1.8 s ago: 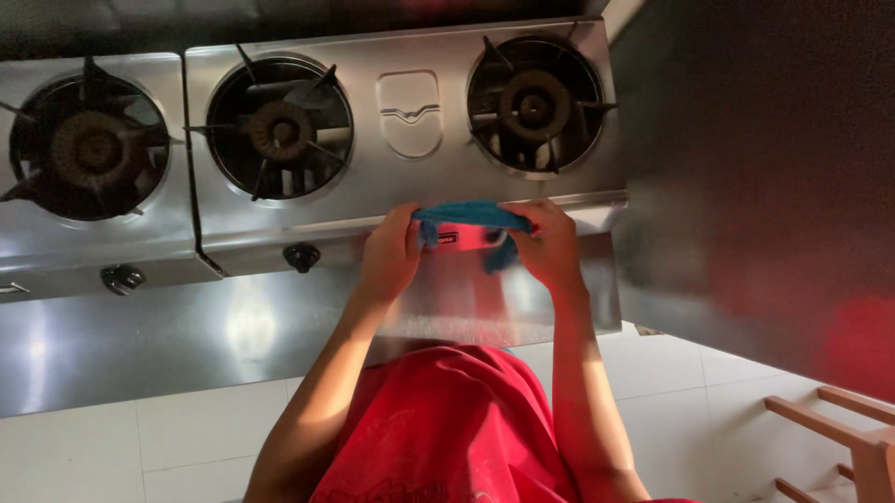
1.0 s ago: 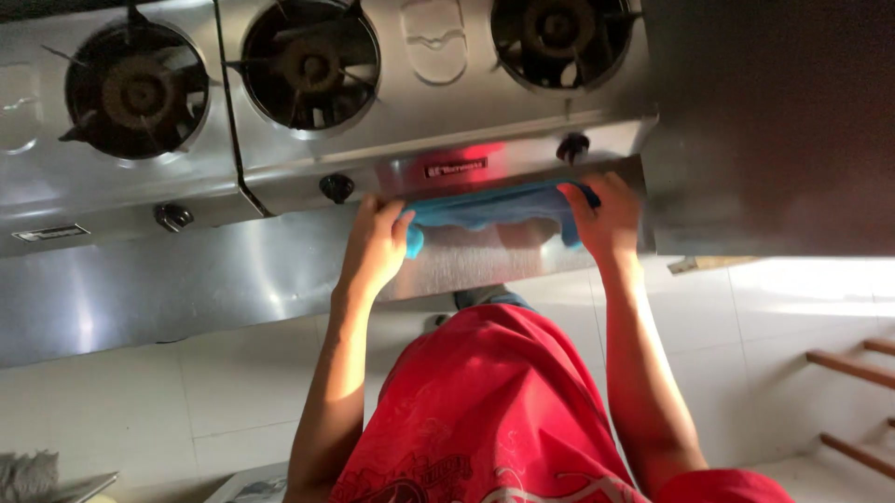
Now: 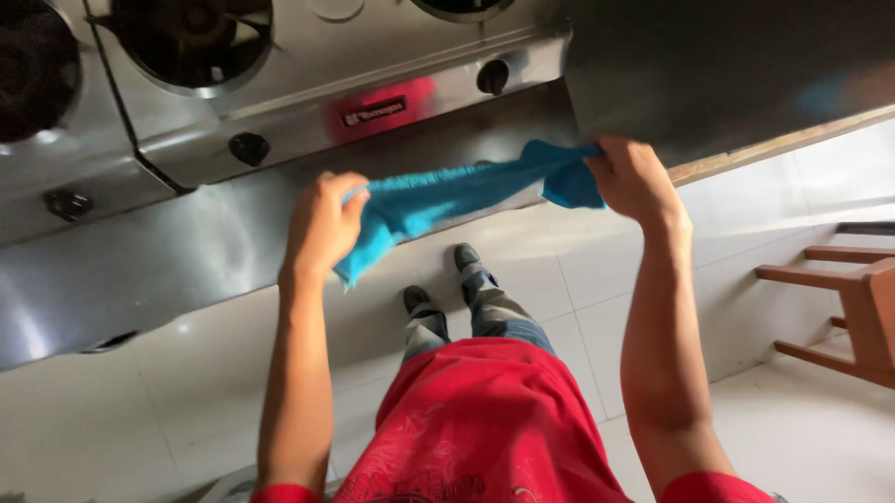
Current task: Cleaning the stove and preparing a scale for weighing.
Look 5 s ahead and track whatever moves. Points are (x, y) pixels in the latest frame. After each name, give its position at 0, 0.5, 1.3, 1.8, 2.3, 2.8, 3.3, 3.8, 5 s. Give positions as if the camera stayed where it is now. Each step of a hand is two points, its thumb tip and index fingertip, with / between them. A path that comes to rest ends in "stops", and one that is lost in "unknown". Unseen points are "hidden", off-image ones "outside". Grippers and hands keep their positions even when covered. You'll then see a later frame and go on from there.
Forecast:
blue cleaning cloth: (468, 193) (472, 151) (489, 135) (483, 160) (375, 214) (249, 254) (93, 280) outside outside
left hand: (364, 192)/(362, 182) (442, 163)/(422, 138) (514, 149)/(478, 115) (498, 181)/(465, 139) (374, 251)/(328, 214) (234, 290)/(187, 260) (70, 318)/(8, 297) outside outside
right hand: (586, 155)/(583, 147) (553, 158)/(571, 127) (510, 150)/(535, 100) (495, 178)/(527, 142) (377, 232)/(395, 182) (242, 284)/(255, 227) (72, 306)/(81, 248) outside outside

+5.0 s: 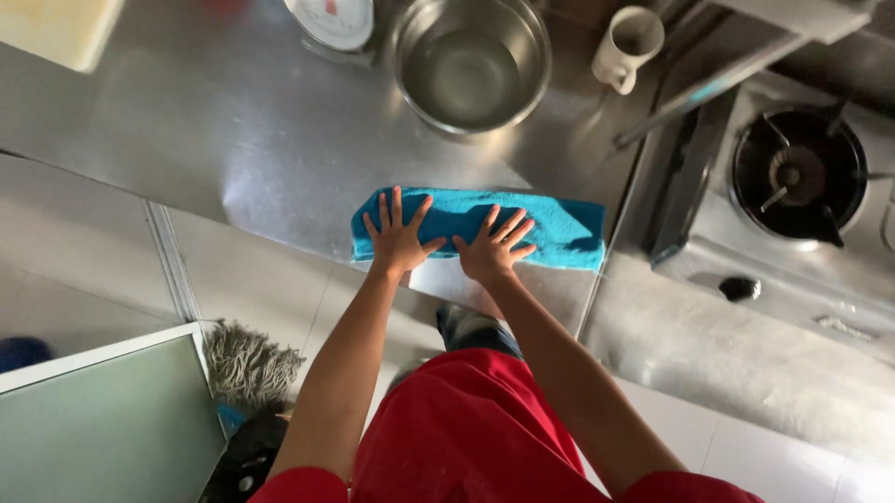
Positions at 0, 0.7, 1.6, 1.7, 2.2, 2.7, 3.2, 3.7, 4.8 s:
blue cleaning cloth: (475, 224) (412, 178) (352, 164) (352, 164) (352, 164) (352, 164) (352, 164) (380, 164) (416, 266)
white dial kitchen scale: (333, 20) (333, 20) (333, 20) (333, 20) (331, 4) (321, 36) (281, 90) (247, 114) (227, 114)
left hand: (445, 243)/(429, 197) (348, 176)/(351, 162) (269, 37)/(267, 22) (278, 22)/outside (316, 22)/outside (296, 18)/(298, 16) (246, 62)/(257, 63) (219, 101)/(229, 98) (404, 266)/(417, 261)
right hand: (453, 237)/(499, 203) (368, 191)/(392, 160) (336, 65)/(362, 46) (346, 47)/(369, 23) (350, 22)/outside (353, 46)/(373, 19) (331, 111)/(345, 95) (325, 177)/(334, 167) (411, 288)/(411, 297)

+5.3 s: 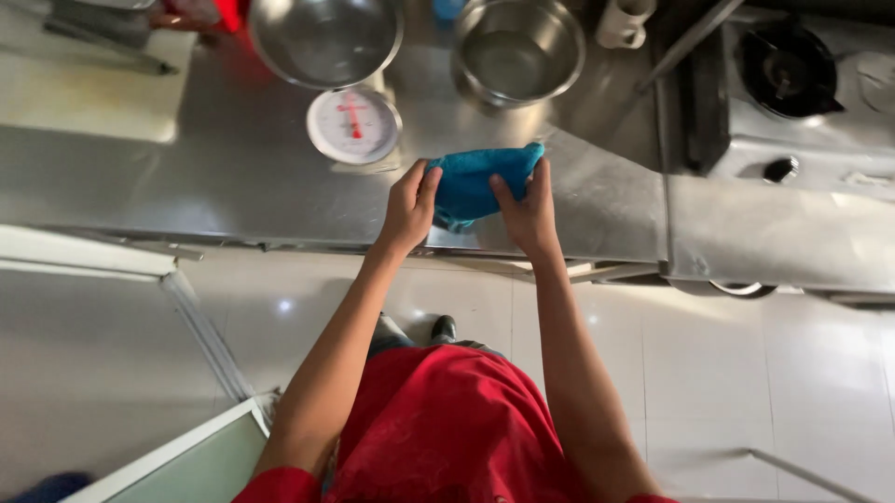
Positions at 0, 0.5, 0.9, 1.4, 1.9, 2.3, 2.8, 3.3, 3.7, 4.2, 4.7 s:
blue cleaning cloth: (478, 182) (346, 161) (373, 149) (417, 97) (372, 49) (345, 67) (306, 60) (305, 39) (434, 65) (525, 180) (645, 236)
shallow steel weighing bowl: (326, 25) (326, 25) (326, 25) (329, 20) (338, 34) (345, 35) (343, 39) (338, 32) (361, 43) (492, 129) (574, 184)
left hand: (438, 169)/(439, 178) (352, 158)/(362, 143) (279, 95)/(277, 97) (275, 47)/(264, 26) (299, 70)/(277, 45) (293, 66)/(265, 35) (290, 72)/(262, 41) (277, 49)/(257, 18) (292, 38)/(282, 1) (432, 118)/(433, 87) (531, 190)/(525, 166)
right hand: (491, 179)/(514, 159) (361, 187)/(378, 132) (388, 135)/(394, 127) (415, 91)/(421, 74) (349, 60)/(350, 23) (365, 83)/(355, 79) (324, 81)/(303, 74) (320, 71)/(288, 36) (463, 52)/(463, 42) (564, 149)/(553, 144) (689, 217)/(672, 209)

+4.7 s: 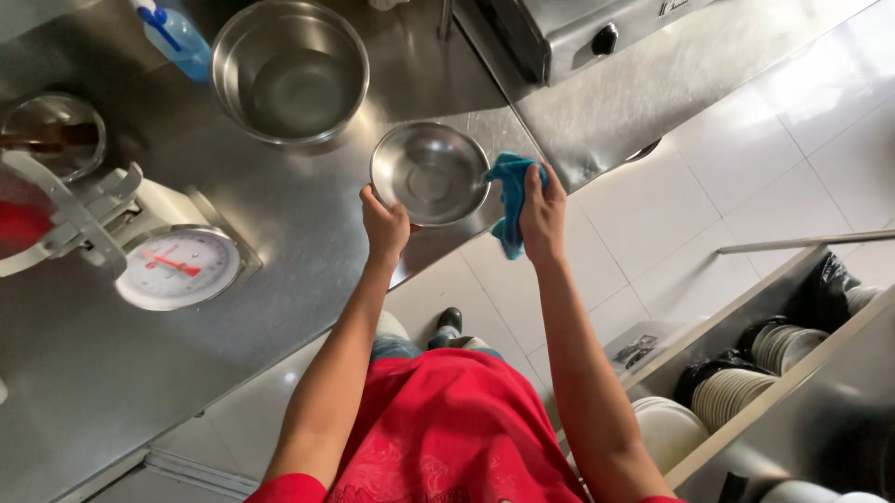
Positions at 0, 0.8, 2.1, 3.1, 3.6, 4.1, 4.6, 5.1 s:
blue cleaning cloth: (512, 198) (483, 130) (361, 235) (275, 268) (203, 266) (73, 245) (70, 253) (92, 248)
shallow steel weighing bowl: (429, 173) (418, 132) stops
left hand: (394, 203)/(374, 184) (447, 182)/(457, 149) (327, 257)/(330, 247) (258, 294)/(238, 270) (143, 326)/(108, 303) (7, 283)/outside (29, 241)/(9, 218) (112, 283)/(95, 281)
right hand: (535, 167)/(519, 163) (477, 128)/(492, 68) (383, 218)/(360, 196) (292, 255)/(290, 244) (278, 236)/(259, 228) (86, 202)/(43, 155) (75, 247)/(48, 212) (76, 225)/(60, 212)

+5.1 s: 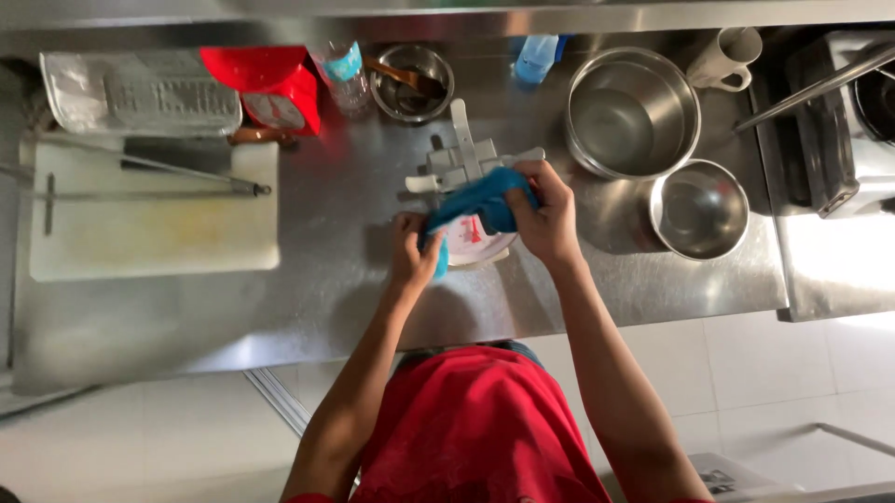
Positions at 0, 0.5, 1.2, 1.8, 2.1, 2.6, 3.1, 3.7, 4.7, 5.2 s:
blue cleaning cloth: (475, 203) (507, 249) (561, 233) (519, 213) (516, 202) (574, 178) (493, 185) (498, 160) (504, 145) (508, 166)
white dial kitchen scale: (473, 217) (473, 217) (473, 217) (471, 215) (470, 211) (475, 209) (460, 205) (459, 199) (461, 187) (470, 197)
left hand: (441, 229)/(429, 222) (491, 252)/(500, 243) (487, 244)/(442, 228) (467, 226)/(429, 206) (469, 218)/(447, 215) (431, 197)/(433, 211) (425, 192)/(429, 203) (419, 177)/(423, 190) (420, 165)/(424, 175) (424, 177)/(430, 195)
right hand: (513, 189)/(513, 175) (530, 271)/(514, 261) (569, 231)/(580, 204) (511, 206)/(519, 185) (510, 200)/(512, 194) (588, 163)/(589, 151) (482, 246)/(473, 209) (484, 192)/(488, 158) (491, 199)/(480, 164) (518, 153)/(512, 131)

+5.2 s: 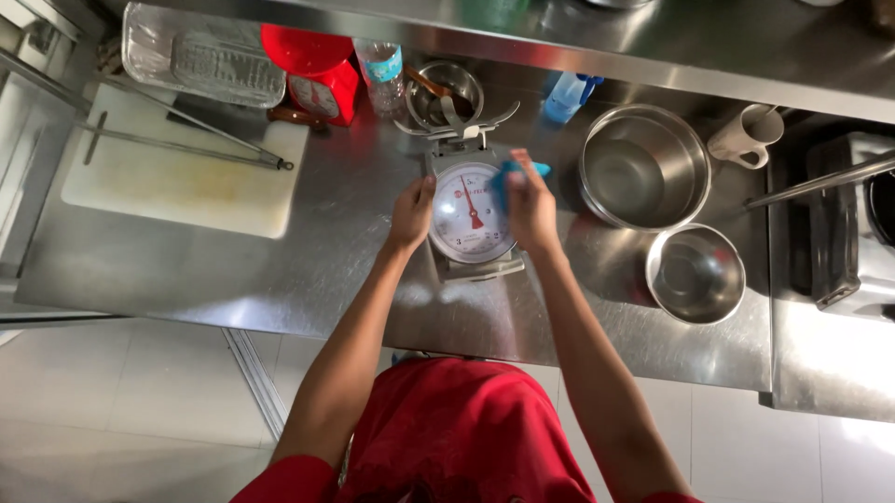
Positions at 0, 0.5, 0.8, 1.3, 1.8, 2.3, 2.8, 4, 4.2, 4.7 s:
blue cleaning cloth: (506, 182) (495, 190) (498, 189) (481, 201) (490, 199) (489, 196) (524, 211) (550, 230) stops
white dial kitchen scale: (470, 207) (465, 216) (467, 216) (454, 218) (460, 210) (461, 210) (487, 212) (448, 216) stops
left hand: (430, 179)/(433, 198) (449, 163)/(427, 146) (446, 171)/(418, 154) (440, 170)/(432, 153) (440, 170)/(436, 157) (443, 168)/(439, 158) (470, 185)/(455, 156) (435, 216)/(413, 205) (453, 233)/(443, 232) (565, 253)/(559, 253)
right hand: (519, 173)/(518, 152) (490, 185)/(498, 167) (499, 185)/(505, 167) (446, 204)/(481, 160) (481, 201)/(505, 164) (479, 219)/(489, 180) (527, 222)/(537, 198) (474, 226)/(480, 213) (477, 226)/(483, 214) (615, 291)/(615, 285)

